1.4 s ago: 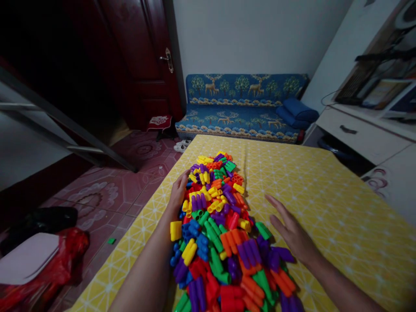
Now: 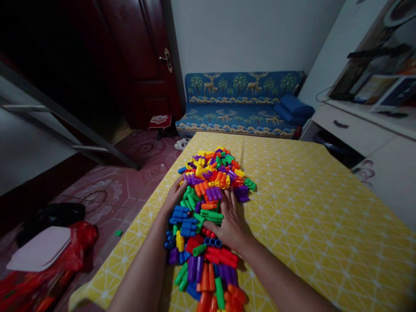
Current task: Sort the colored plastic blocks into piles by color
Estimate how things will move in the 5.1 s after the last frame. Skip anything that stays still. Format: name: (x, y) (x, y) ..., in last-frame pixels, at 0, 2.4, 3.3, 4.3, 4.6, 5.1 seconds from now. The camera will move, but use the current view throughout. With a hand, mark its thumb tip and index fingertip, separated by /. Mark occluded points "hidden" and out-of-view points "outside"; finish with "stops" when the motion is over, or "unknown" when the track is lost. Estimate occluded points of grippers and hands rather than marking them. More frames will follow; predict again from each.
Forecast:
pile of multicolored plastic blocks: (209, 217) (214, 200) (224, 197) (228, 196) (226, 198) (225, 218)
left hand: (187, 180)/(189, 174) (205, 164)/(205, 163) (195, 148)/(193, 149) (219, 140)/(217, 140) (226, 149)/(224, 150) (176, 224)/(178, 200)
right hand: (205, 224)/(220, 190) (235, 172)/(236, 162) (258, 166)/(250, 167) (259, 167)/(250, 167) (260, 168)/(255, 166) (269, 176)/(270, 172)

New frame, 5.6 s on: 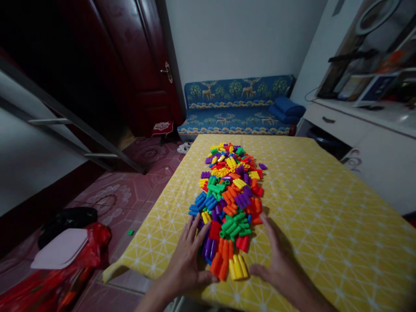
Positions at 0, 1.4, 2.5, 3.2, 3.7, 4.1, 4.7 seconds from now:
pile of multicolored plastic blocks: (228, 199) (228, 185) (229, 193) (227, 197) stops
left hand: (213, 282)/(208, 225) (217, 163)/(213, 153) (210, 178)/(206, 172) (210, 177)/(207, 172) stops

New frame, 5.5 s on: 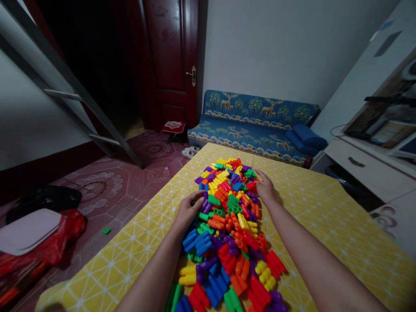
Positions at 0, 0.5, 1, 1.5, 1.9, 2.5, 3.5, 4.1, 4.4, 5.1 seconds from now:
pile of multicolored plastic blocks: (228, 230) (227, 232) (227, 232) (227, 232) (227, 232) (217, 231) (217, 227) (220, 235) (216, 230) (215, 229)
green plastic block: (251, 174) (260, 175) (273, 188) (290, 204) (264, 235) (264, 235) (264, 235) hidden hidden hidden
left hand: (206, 198)/(206, 192) (205, 198)/(206, 192) (206, 198)/(206, 192) (207, 199)/(206, 192) (206, 199)/(205, 192) (197, 193)/(199, 190) (194, 191)/(195, 191) (231, 226)/(234, 212) (237, 234)/(247, 220) (232, 224)/(241, 215)

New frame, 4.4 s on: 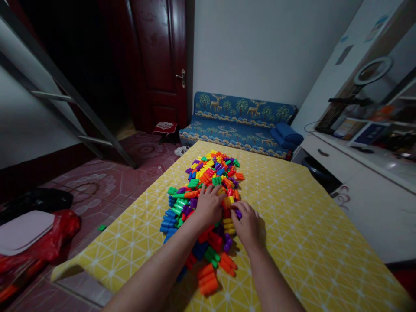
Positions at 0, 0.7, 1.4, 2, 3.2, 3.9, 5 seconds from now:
bunch of yellow plastic blocks: hidden (243, 208) (236, 209) (238, 206) (283, 190) hidden (286, 186)
left hand: (220, 207)/(228, 197) (217, 200)/(224, 193) (221, 202)/(225, 196) (227, 205)/(234, 194) (226, 206)/(231, 203) (226, 206)/(231, 204) (215, 196)/(218, 188)
right hand: (234, 210)/(231, 205) (237, 209)/(235, 204) (236, 209)/(232, 202) (232, 204)/(235, 193) (277, 189)/(292, 188) (272, 182)/(278, 179) (231, 200)/(226, 198)

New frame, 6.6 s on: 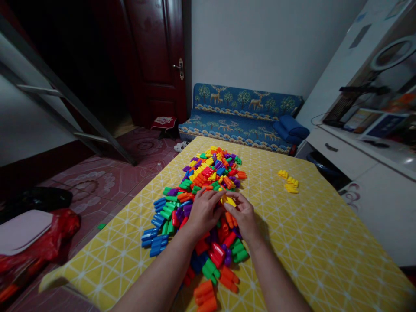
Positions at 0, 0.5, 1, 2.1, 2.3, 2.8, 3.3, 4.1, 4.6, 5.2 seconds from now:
small yellow plastic block: (230, 201) (237, 205) (275, 190) hidden hidden hidden hidden hidden hidden hidden
single yellow plastic peg: hidden (227, 198) (259, 156) (259, 156) (259, 156) (258, 158) hidden hidden hidden hidden
left hand: (222, 207)/(228, 193) (220, 203)/(226, 192) (222, 204)/(227, 194) (223, 202)/(228, 196) (222, 204)/(228, 197) (222, 206)/(227, 198) (223, 205)/(227, 199) (225, 192)/(226, 189) (201, 176)/(211, 166) unknown
right hand: (227, 203)/(228, 195) (229, 200)/(228, 194) (277, 197)/(274, 196) (256, 171)/(257, 166) (254, 165)/(256, 161) (255, 159)/(256, 159) (270, 175)/(267, 175) (238, 205)/(235, 201) stops

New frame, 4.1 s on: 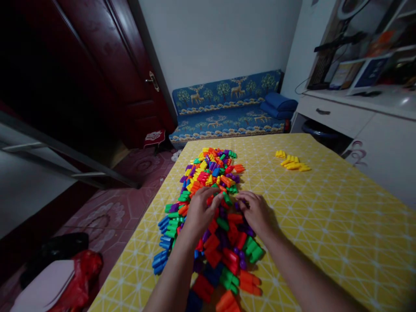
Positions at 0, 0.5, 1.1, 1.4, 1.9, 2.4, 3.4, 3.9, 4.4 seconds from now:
yellow plastic block: hidden hidden hidden (200, 174) (238, 195) (258, 187) (268, 158) (279, 157) (279, 157)
small yellow plastic block: hidden hidden hidden hidden hidden (229, 200) (227, 195) (230, 196) (268, 182)
left hand: (221, 194)/(222, 191) (198, 183)/(205, 170) unknown
right hand: (241, 201)/(237, 198) (241, 203)/(237, 200) (241, 202)/(237, 200) (241, 202)/(236, 200) (241, 202)/(239, 189) (262, 185)/(261, 183) (252, 175)/(253, 166) (253, 183)/(254, 176) (267, 187)/(270, 178)

